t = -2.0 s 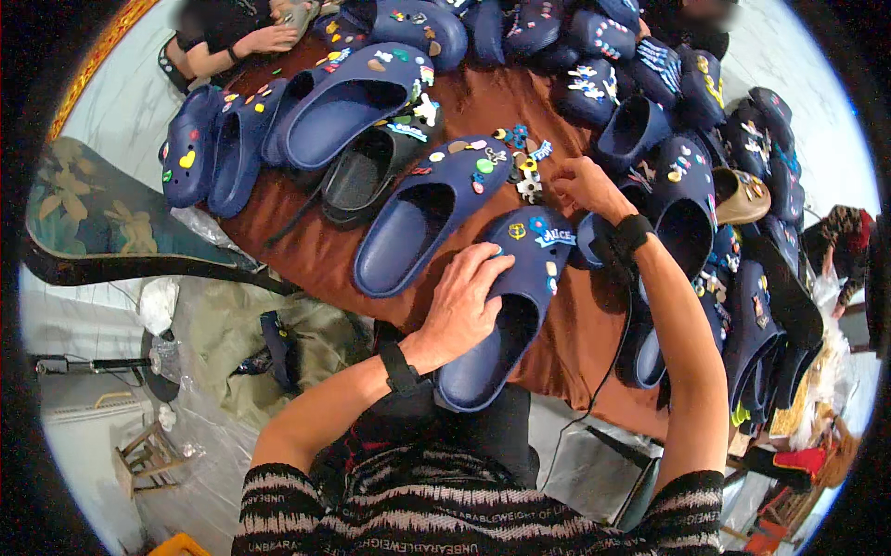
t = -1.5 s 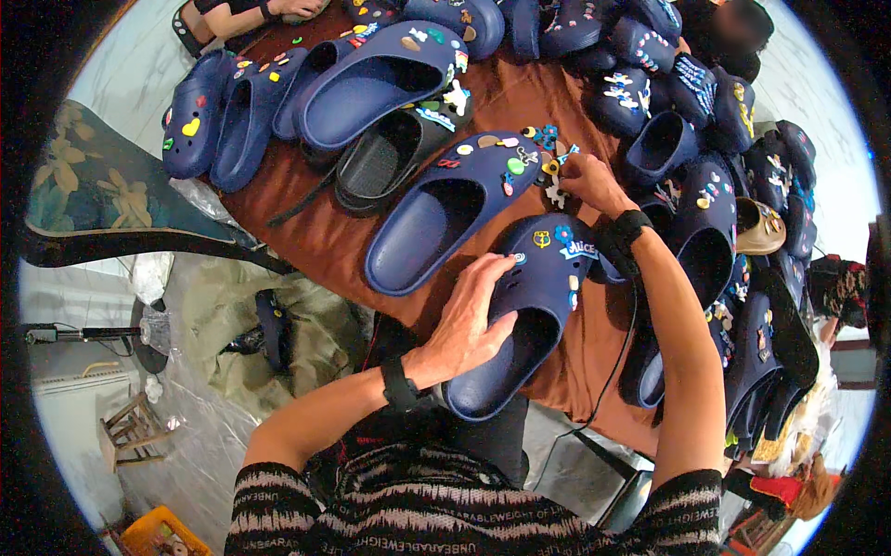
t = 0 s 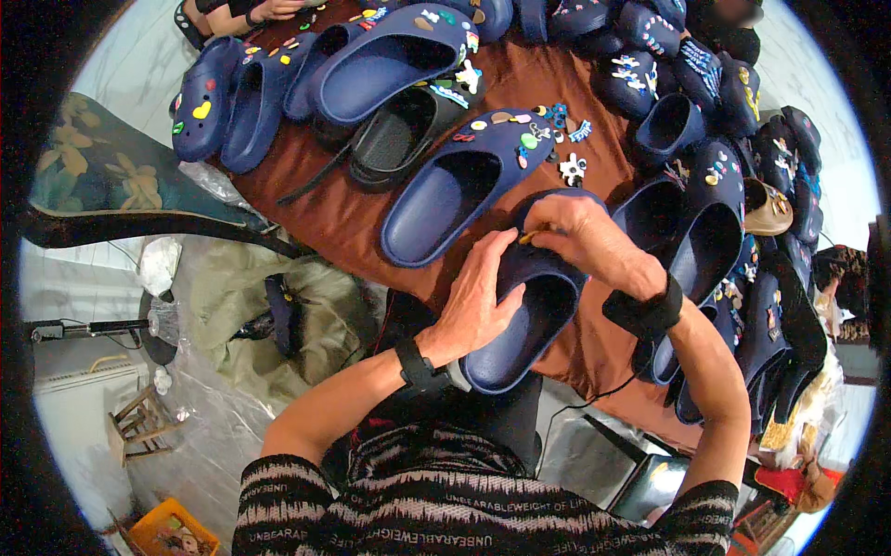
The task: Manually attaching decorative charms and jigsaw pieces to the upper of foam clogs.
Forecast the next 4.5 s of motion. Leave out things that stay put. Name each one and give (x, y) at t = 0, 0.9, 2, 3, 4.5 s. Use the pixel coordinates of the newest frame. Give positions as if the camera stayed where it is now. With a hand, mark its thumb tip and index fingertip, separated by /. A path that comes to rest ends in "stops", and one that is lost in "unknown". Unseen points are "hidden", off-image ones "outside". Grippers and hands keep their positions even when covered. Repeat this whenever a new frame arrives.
small yellow charm: (526, 238) (528, 255) (524, 253) (526, 257) (517, 244)
left hand: (518, 288)/(509, 231) (514, 288)/(515, 243) (516, 284)/(514, 244) (510, 281)/(526, 246) (506, 261)/(518, 232)
right hand: (535, 243)/(533, 231) (532, 273)/(527, 250) (542, 276)/(534, 248) (559, 312)/(585, 277) (583, 334)/(589, 319)

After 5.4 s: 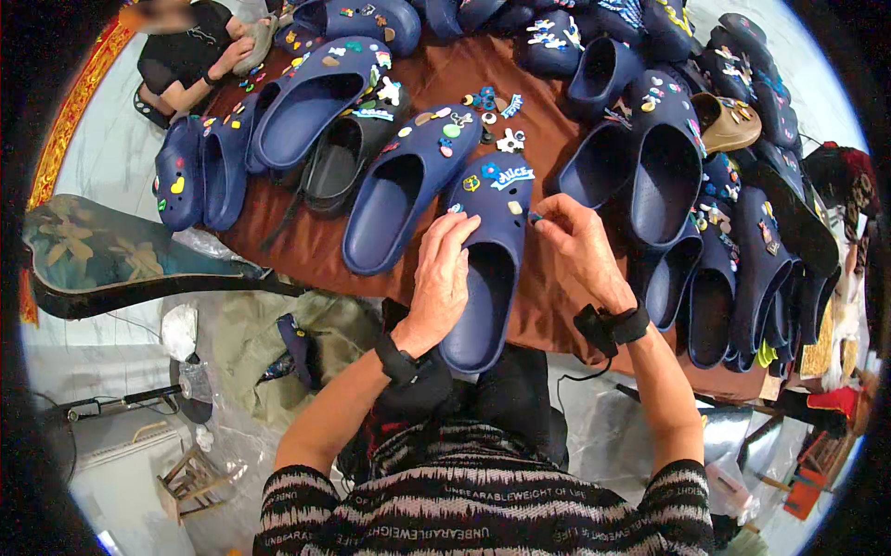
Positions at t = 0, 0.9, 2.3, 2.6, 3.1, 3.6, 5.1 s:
navy clog with Alice lettering and yellow badge: (487, 257) (485, 254) (489, 254) (490, 255) (490, 256) (490, 255) (311, 103)
small yellow charm: hidden hidden (464, 230) (465, 231) (466, 231) (462, 231) (256, 99)
small blue and black charm: (535, 218) (516, 220) hidden hidden hidden hidden hidden
blue and white Alice lettering charm: (512, 177) (512, 173) (517, 181) (518, 178) (521, 182) (520, 177) outside
left hand: (461, 252)/(473, 222) (459, 250)/(471, 219) (466, 254)/(464, 213) (465, 254)/(463, 214) (466, 255)/(467, 214) (467, 254)/(460, 208) (263, 169)/(242, 135)
right hand: (539, 225)/(541, 217) (526, 237)/(521, 223) (531, 189)/(518, 176) (536, 160)/(536, 158) (514, 181)/(524, 164) (536, 161)/(531, 153) (553, 236)/(553, 239)

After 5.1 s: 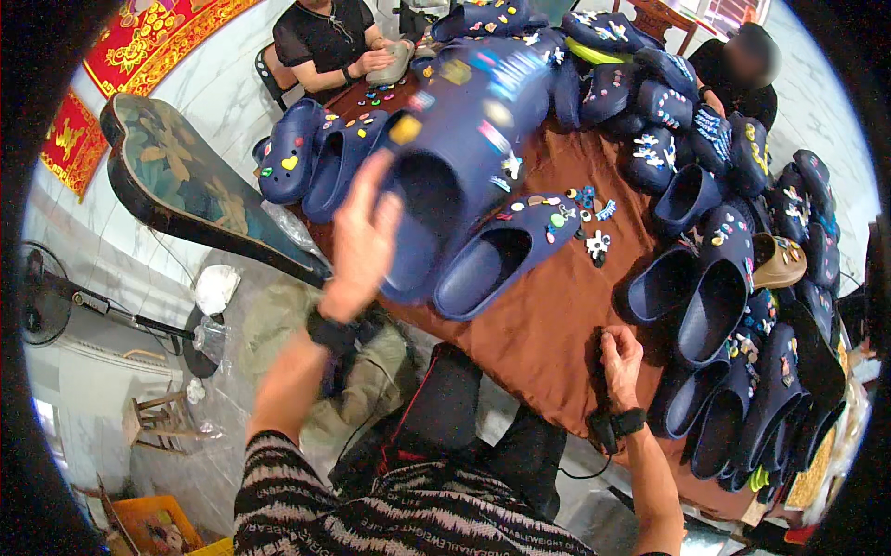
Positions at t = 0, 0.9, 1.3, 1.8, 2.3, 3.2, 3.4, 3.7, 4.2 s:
navy clog with Alice lettering and yellow badge: (452, 156) (409, 110) (403, 122) stops
navy clog with green round charm: (504, 250) (504, 250) (504, 250) (504, 250) (503, 243) (493, 133) (411, 52) (413, 84) (436, 90)
navy clog with small red charm: (718, 285) (718, 285) (718, 285) (718, 285) (713, 282) (576, 366) (560, 350) (552, 342) (549, 335)
blue and white Alice lettering charm: (515, 72) (445, 81) (434, 83) (434, 83) (434, 83) (434, 83) (434, 83) hidden hidden
blue and white Alice lettering charm: hidden hidden (752, 275) (752, 275) (745, 269) (609, 342) (594, 327) (588, 323) (586, 320)
left hand: (391, 195)/(381, 155) (375, 136)/(370, 109) (358, 188)/(359, 162) (489, 289)/(494, 258) (489, 281)/(488, 256) (458, 204)/(449, 175) (397, 99)/(387, 72) (407, 121)/(404, 100) (426, 144)/(429, 112)
right hand: (605, 335)/(604, 338) (614, 338)/(611, 339) (596, 334)/(595, 331) (637, 359)/(640, 350) (711, 318)/(732, 308) (603, 408)/(611, 385) (584, 395)/(594, 372) (571, 389)/(586, 367) (557, 386)/(584, 358)

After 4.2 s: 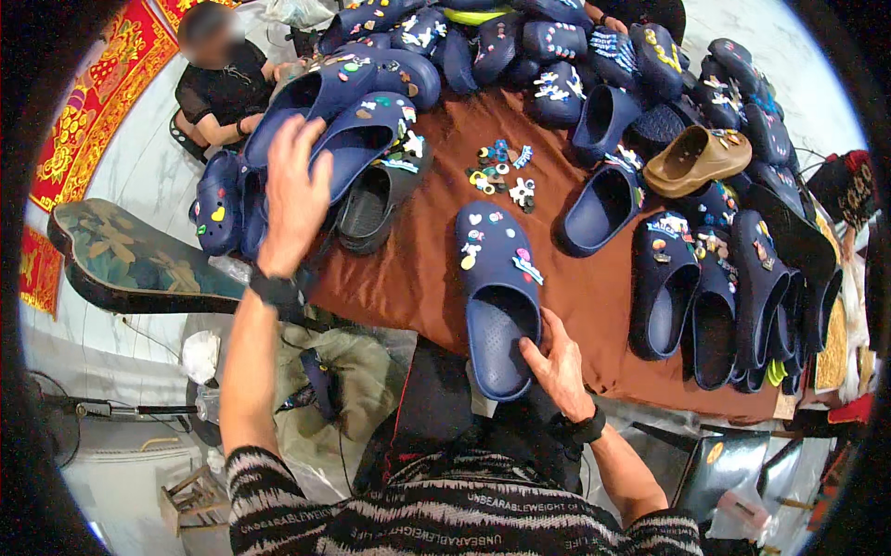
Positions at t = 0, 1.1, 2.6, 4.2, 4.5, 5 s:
navy clog with small red charm: (498, 295) (478, 292) stops
blue and white Alice lettering charm: (526, 268) (514, 265) (490, 191) stops
left hand: (324, 155)/(318, 125) (448, 288)/(454, 256) (457, 280)/(475, 260) (447, 283)/(472, 259) stops
right hand: (523, 341)/(545, 307) (498, 261)/(499, 252) (482, 222)/(494, 216) (476, 213)/(497, 212) (483, 216)/(496, 221) (486, 220)/(500, 217)

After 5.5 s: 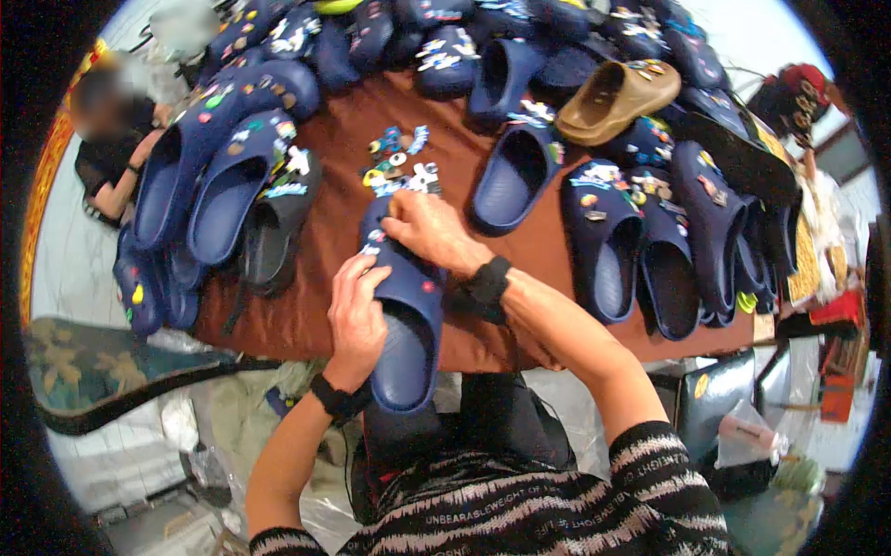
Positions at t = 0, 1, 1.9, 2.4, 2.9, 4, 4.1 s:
round pink charm: hidden hidden hidden (428, 258) (433, 255) (451, 216) (453, 214)
left hand: (366, 300)/(384, 271) (370, 298)/(360, 247) (364, 297)/(361, 251) (368, 295)/(367, 252) (369, 295)/(374, 259) (367, 304)/(375, 269) (366, 302)/(375, 267)
right hand: (387, 221)/(399, 218) (374, 237)/(377, 231) (374, 237)/(379, 231) (417, 199)/(419, 197) (421, 251)/(438, 250) (457, 223)/(448, 214) (458, 230)/(449, 221)

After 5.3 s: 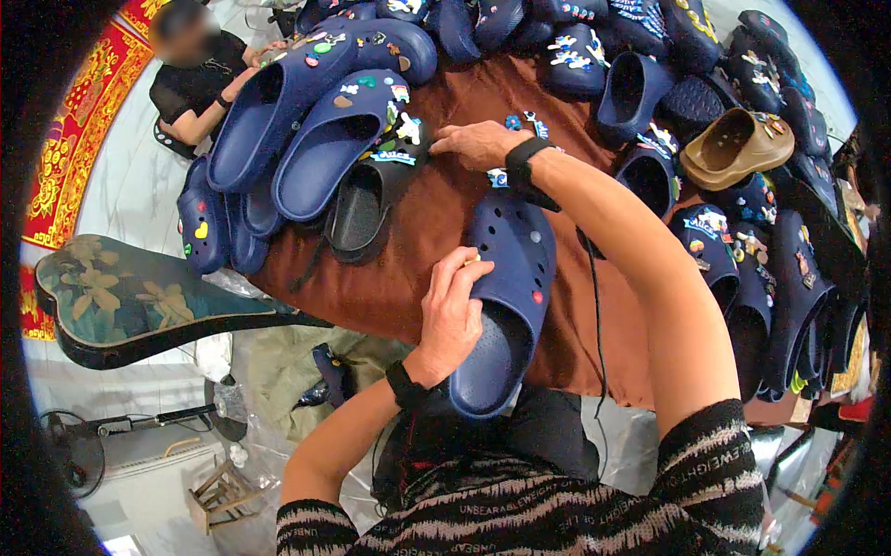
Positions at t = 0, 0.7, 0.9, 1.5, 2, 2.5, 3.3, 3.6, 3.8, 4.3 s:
white cartoon figure charm: hidden hidden hidden (546, 171) (543, 169) (515, 201) (491, 213) stops
right hand: (467, 157)/(436, 148) (520, 187)/(506, 174) (520, 183)/(504, 168) (539, 183)/(540, 161) (545, 161)/(550, 158) (523, 208)/(521, 194) (510, 218)/(507, 210) (511, 212)/(502, 202) (517, 219)/(502, 205) (540, 202)/(524, 186)

